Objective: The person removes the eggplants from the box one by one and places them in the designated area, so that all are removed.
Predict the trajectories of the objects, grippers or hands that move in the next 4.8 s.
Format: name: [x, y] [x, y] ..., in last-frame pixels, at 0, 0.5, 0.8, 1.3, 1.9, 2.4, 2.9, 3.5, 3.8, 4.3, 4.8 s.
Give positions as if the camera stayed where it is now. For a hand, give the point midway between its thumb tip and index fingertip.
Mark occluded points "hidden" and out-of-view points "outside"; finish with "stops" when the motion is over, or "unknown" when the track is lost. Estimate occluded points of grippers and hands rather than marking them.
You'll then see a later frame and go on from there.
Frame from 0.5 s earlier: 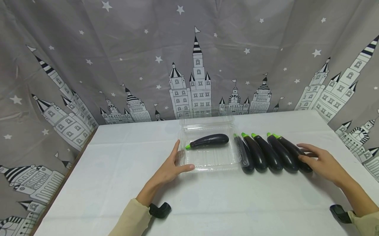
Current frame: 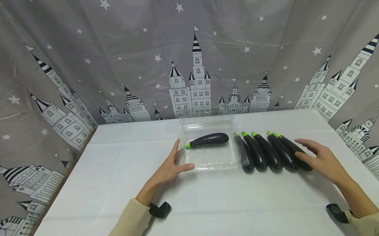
right hand: [287, 146] [268, 139] [249, 136] [215, 132] [201, 135] [202, 139] [199, 147] [199, 146] [198, 146] [198, 143] [199, 143]

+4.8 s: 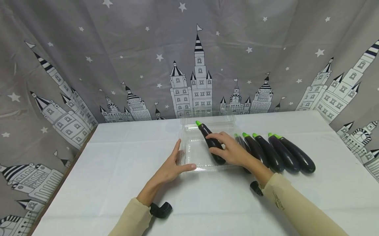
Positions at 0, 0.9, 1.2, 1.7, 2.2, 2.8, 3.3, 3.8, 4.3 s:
dark purple eggplant with green stem: [212, 142] [220, 135] [239, 126] [279, 132] [313, 138] [316, 148] [310, 150] stops
right hand: [200, 143] [210, 134] [229, 126] [269, 132] [303, 135] [306, 145] [303, 147] [302, 148] [306, 151]

